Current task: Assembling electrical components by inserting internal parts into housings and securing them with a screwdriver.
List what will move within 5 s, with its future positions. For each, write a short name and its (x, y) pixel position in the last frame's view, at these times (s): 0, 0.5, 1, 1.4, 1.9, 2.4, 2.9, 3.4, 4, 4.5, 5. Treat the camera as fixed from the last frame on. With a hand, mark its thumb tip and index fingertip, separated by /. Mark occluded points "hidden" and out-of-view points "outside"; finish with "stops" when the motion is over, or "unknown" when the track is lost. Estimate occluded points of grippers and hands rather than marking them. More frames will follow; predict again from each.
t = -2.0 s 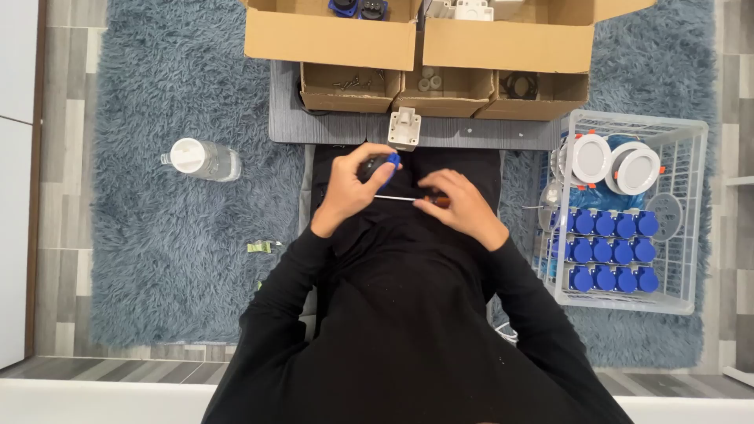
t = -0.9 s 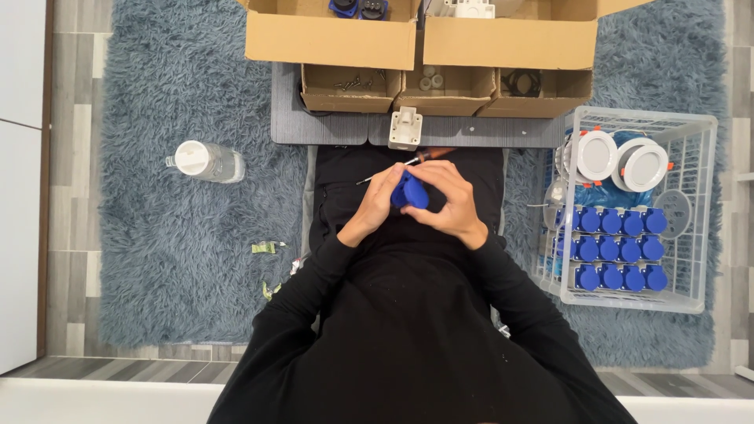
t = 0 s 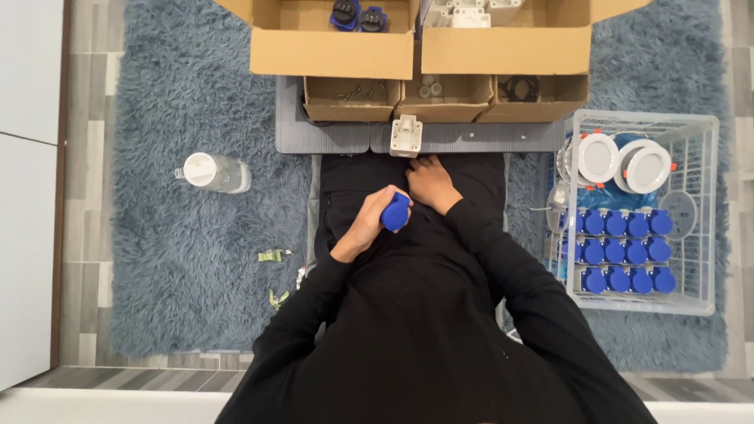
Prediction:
blue socket insert with flip lid: (396, 212) (400, 212) (390, 208) (399, 197) (397, 192) (401, 191) (405, 193) (417, 204) (422, 216) (421, 219) (417, 212)
orange-handled screwdriver: (431, 170) (422, 163) (440, 217) (433, 206) (423, 214) (418, 218) (435, 213) stops
left hand: (392, 188)/(411, 203) (395, 187)/(414, 202) (382, 180)/(408, 196) (390, 172)/(413, 183) (386, 167)/(411, 178) (390, 167)/(414, 178) (394, 168)/(418, 179) (405, 177)/(426, 191) (413, 187)/(430, 221) (413, 192)/(425, 223) (410, 181)/(430, 201)
right hand: (413, 181)/(412, 174) (425, 183)/(417, 181) (484, 224)/(481, 222) (453, 217)/(453, 205) (436, 221)/(427, 214) (425, 219)/(420, 213) (405, 225)/(418, 170) (403, 219)/(417, 180) (455, 190)/(434, 199) (453, 193)/(436, 202) (407, 225)/(419, 189)

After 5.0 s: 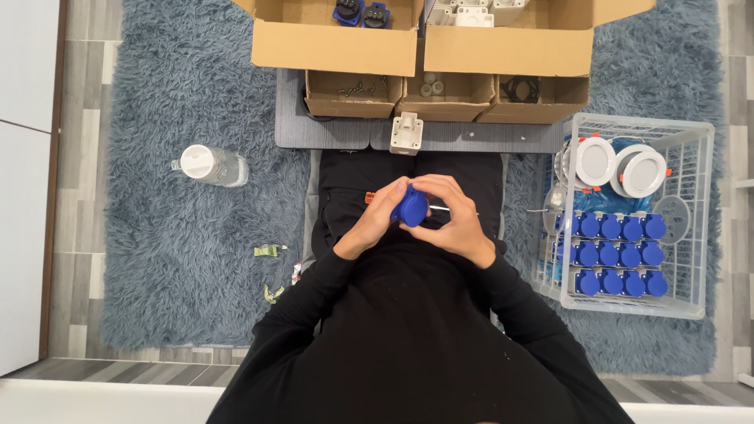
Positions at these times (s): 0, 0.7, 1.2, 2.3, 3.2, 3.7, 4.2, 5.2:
blue socket insert with flip lid: (411, 207) (417, 198) (411, 186) (409, 191) (381, 160) (372, 137) (386, 114) (343, 42)
left hand: (405, 176)/(425, 197) (412, 199)/(428, 179) (419, 207)/(412, 168) (415, 211)/(414, 171) (361, 155)/(385, 134) (385, 159)/(375, 112) (401, 142)/(387, 103) (322, 40)/(333, 8)
right hand: (401, 221)/(414, 184) (406, 211)/(423, 177) (425, 200)/(430, 167) (418, 208)/(417, 194) (426, 199)/(423, 189) (423, 205)/(419, 197) (422, 211)/(418, 200) (419, 218)/(413, 206)

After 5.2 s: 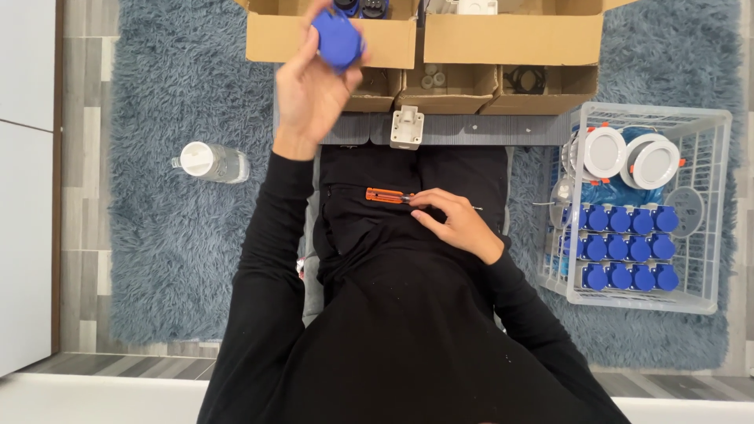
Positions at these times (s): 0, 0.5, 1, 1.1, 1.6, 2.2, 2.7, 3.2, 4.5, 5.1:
tiny white plug: (475, 127) (475, 127) (475, 127) (470, 128) (448, 129) (419, 132) (420, 127) (421, 121) hidden hidden
right hand: (418, 216)/(412, 204) (418, 206)/(413, 199) (463, 148)/(470, 131) (460, 147)/(467, 128) (460, 150)/(456, 148) (425, 136)/(420, 131) (435, 128)/(432, 121) (427, 129)/(422, 125) (413, 126)/(405, 125) (414, 125)/(407, 125)

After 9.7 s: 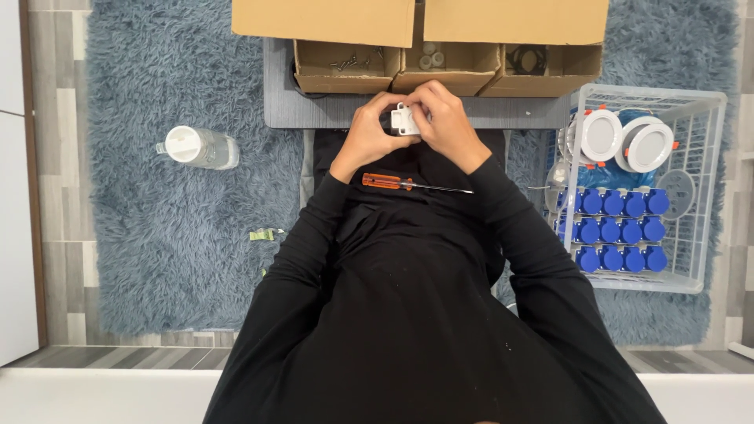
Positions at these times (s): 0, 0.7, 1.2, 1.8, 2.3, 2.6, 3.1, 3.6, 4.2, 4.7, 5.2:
right hand: (416, 102)/(409, 104) (427, 112)/(422, 108) (424, 128)/(418, 125) stops

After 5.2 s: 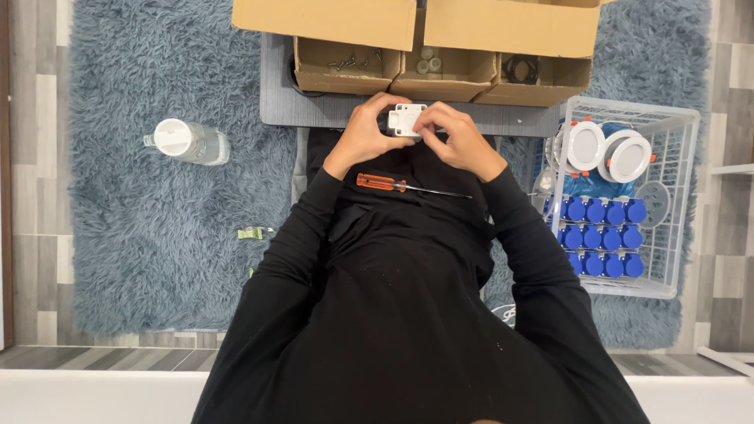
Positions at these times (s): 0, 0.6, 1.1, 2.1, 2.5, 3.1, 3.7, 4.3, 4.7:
white square socket housing: (408, 120) (407, 119) (409, 120) (422, 128) (409, 126) (403, 123) (400, 123) (417, 122) (414, 124)
tiny white plug: hidden hidden hidden hidden hidden hidden (443, 112) (426, 107) (418, 117)
left hand: (410, 145)/(410, 103) (410, 144)/(410, 102) (412, 144)/(412, 103) (418, 145)/(420, 100) (388, 119)/(415, 95) (376, 113)/(413, 94) (416, 160)/(408, 97) (430, 150)/(416, 103) (428, 150)/(415, 105)
right hand: (422, 129)/(417, 130) (423, 129)/(417, 131) (424, 130)/(418, 131) (447, 130)/(443, 122) (447, 129)/(441, 122) (447, 127)/(441, 121) (450, 118)/(445, 113) (432, 110)/(428, 107) (427, 122)/(423, 117)

